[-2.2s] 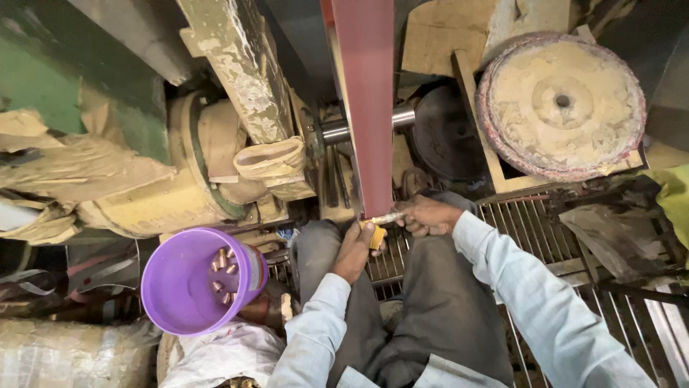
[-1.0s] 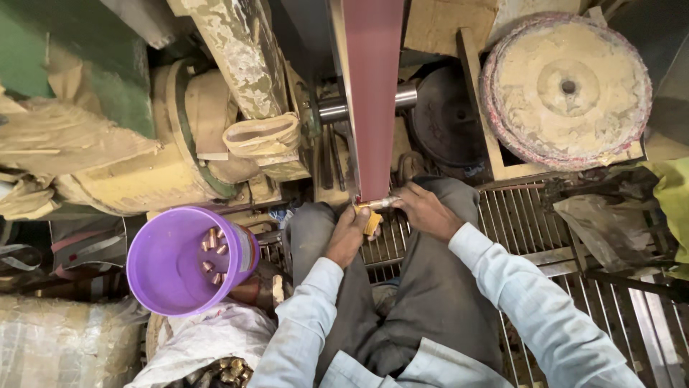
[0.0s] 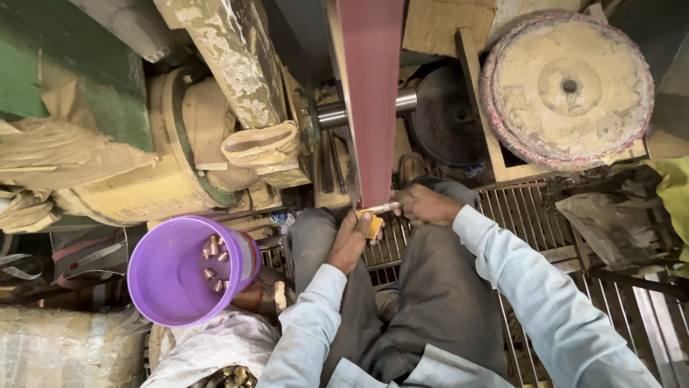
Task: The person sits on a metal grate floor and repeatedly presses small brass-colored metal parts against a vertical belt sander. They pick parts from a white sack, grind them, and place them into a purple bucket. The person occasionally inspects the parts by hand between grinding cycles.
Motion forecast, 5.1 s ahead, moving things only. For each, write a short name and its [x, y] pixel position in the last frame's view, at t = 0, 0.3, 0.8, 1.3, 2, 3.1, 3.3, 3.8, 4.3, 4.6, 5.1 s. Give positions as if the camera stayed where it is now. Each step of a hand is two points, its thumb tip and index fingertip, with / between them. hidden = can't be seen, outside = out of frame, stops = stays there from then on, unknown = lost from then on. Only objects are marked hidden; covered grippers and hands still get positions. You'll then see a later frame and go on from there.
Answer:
tape-wrapped tube holder: [390, 207] [393, 207] [395, 225] [388, 207] [380, 271] [381, 225] [379, 211] [380, 211] [361, 313] [319, 322] [353, 307]
yellow and red folded pad: [372, 225] [374, 227] [373, 240] [372, 226] [354, 278] [358, 238] [358, 231] [362, 228] [329, 293] [235, 315] [161, 368]
small brass part: [371, 211] [373, 211] [371, 225] [369, 210] [358, 262] [362, 229] [360, 216] [365, 214] [346, 305] [237, 306] hidden
left hand: [368, 212]/[377, 212] [369, 212]/[378, 213] [371, 231]/[377, 217] [367, 213]/[377, 213] [356, 269]/[365, 253] [360, 232]/[374, 232] [358, 219]/[368, 217] [362, 216]/[372, 214] [339, 294]/[338, 295] [222, 305]/[236, 298] [164, 357]/[169, 357]
right hand: [395, 205]/[388, 211] [390, 197]/[401, 212] [406, 233]/[399, 215] [397, 209]/[394, 201] [399, 270]/[400, 291] [388, 231]/[385, 218] [385, 216]/[383, 205] [385, 204]/[389, 211] [357, 313]/[361, 331] [326, 334]/[328, 323] [349, 318]/[351, 299]

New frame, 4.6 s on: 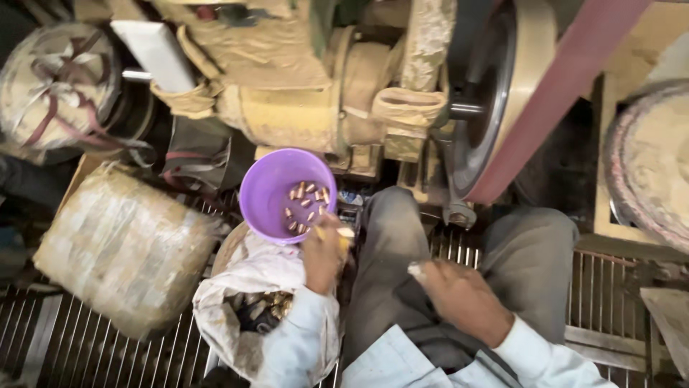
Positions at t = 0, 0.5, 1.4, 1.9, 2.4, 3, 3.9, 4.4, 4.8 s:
tape-wrapped tube holder: [417, 271] [438, 281] [426, 298] [416, 314] [457, 331] [462, 348] [493, 312] [499, 278] [498, 228]
yellow and red folded pad: [340, 237] [268, 252] [287, 294] [324, 313] [420, 324] [427, 338] [438, 298] [460, 281] [464, 235]
small brass part: hidden hidden hidden [345, 301] [437, 329] [443, 345] [470, 303] [476, 272] [477, 227]
left hand: [335, 223]/[345, 225] [276, 243]/[274, 247] [284, 300]/[288, 286] [350, 316]/[347, 303] [444, 342]/[445, 317] [456, 363]/[454, 334] [444, 293]/[448, 291] [461, 272]/[473, 267] [468, 225]/[477, 231]
right hand: [420, 283]/[425, 275] [432, 288]/[436, 274] [420, 307]/[422, 290] [417, 331]/[413, 301] [469, 352]/[464, 330] [467, 369]/[471, 339] [494, 323]/[497, 302] [501, 288]/[502, 269] [504, 236]/[504, 224]

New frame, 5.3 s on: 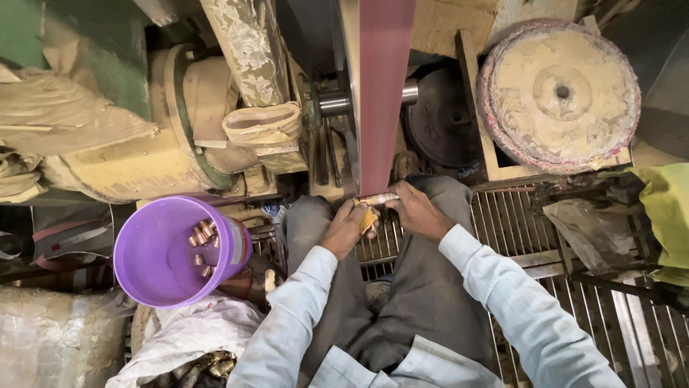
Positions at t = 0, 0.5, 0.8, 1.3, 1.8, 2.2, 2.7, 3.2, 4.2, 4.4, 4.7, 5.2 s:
right hand: [389, 202]/[390, 192] [393, 203]/[393, 209] [396, 211]/[395, 201] [388, 198]/[387, 192] [387, 194]/[387, 198] [396, 210]/[393, 194] [393, 202]/[388, 190] [390, 195]/[389, 192] [392, 199]/[390, 194] [391, 193]/[391, 193] [388, 187]/[391, 199] [387, 183]/[389, 199]

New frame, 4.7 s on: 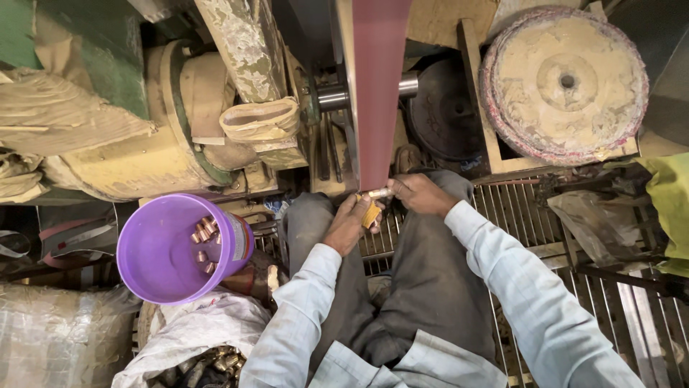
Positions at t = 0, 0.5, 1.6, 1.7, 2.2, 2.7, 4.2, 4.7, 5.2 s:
tape-wrapped tube holder: [384, 192] [387, 189] [382, 191] [385, 194] [360, 269] [351, 299] [385, 300] [390, 255] [390, 204]
yellow and red folded pad: [370, 213] [370, 213] [370, 213] [368, 215] [313, 274] [148, 267] [347, 303] [356, 266] [366, 219]
small brass part: [371, 194] [371, 193] [368, 195] [367, 196] [310, 258] hidden hidden hidden hidden
small brass part: hidden hidden hidden hidden hidden hidden [369, 289] [366, 254] hidden
left hand: [367, 196]/[377, 199] [367, 194]/[379, 200] [366, 195]/[377, 198] [364, 197]/[376, 198] [293, 252]/[310, 253] [159, 254]/[150, 259] [373, 302]/[378, 294] [381, 268]/[386, 265] [380, 216]/[383, 211]
right hand: [388, 182]/[391, 194] [388, 178]/[390, 194] [389, 183]/[392, 197] [388, 185]/[393, 200] [363, 283]/[367, 263] [360, 309]/[347, 305] [394, 312]/[381, 314] [398, 267]/[397, 246] [400, 204]/[393, 192]

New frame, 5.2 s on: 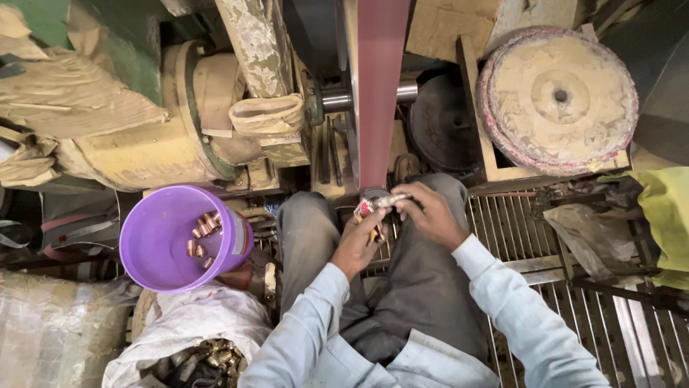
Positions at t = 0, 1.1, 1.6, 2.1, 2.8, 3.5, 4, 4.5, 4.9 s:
tape-wrapped tube holder: [390, 200] [389, 190] [387, 194] [388, 188] [381, 190] [387, 198] [398, 279] [391, 285] [388, 286]
yellow and red folded pad: [366, 216] [368, 207] [369, 208] [367, 207] [364, 204] [364, 212] [354, 281] [345, 294] [341, 295]
left hand: [380, 212]/[383, 209] [380, 199]/[382, 199] [383, 203]/[382, 203] [379, 200]/[378, 203] [377, 197]/[377, 200] [377, 207]/[381, 209] [383, 282]/[384, 272] [375, 287]/[376, 285] [369, 291]/[372, 287]
right hand: [400, 201]/[394, 189] [394, 185]/[393, 185] [397, 186]/[399, 198] [392, 190]/[389, 181] [387, 181]/[387, 190] [390, 183]/[401, 203] [407, 257]/[412, 298] [412, 273]/[400, 313] [408, 274]/[400, 316]

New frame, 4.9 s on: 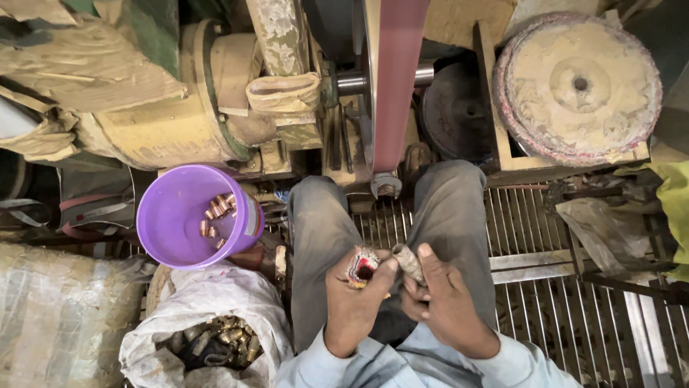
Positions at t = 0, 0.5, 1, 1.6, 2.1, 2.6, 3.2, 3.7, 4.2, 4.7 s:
tape-wrapped tube holder: [408, 262] [410, 269] [412, 271] [381, 270] [347, 271] [349, 305] [358, 320] [371, 331] [367, 327] [372, 325]
yellow and red folded pad: [362, 268] [362, 265] [365, 270] [341, 274] [332, 284] [328, 316] [334, 331] [342, 339] [339, 331] [342, 330]
left hand: [390, 265]/[393, 261] [391, 266]/[388, 270] [393, 270]/[393, 268] [364, 284]/[367, 280] [360, 290]/[350, 280] [364, 312]/[344, 298] [371, 334]/[355, 312] [381, 348]/[367, 326] [370, 342]/[371, 326] [370, 338]/[373, 324]
right hand: [429, 250]/[419, 292] [423, 256]/[422, 297] [424, 256]/[411, 286] [340, 241]/[349, 268] [326, 265]/[326, 257] [361, 314]/[355, 296] [375, 324]/[366, 310] [383, 311]/[375, 300] [384, 330]/[371, 316] [389, 318]/[376, 313]

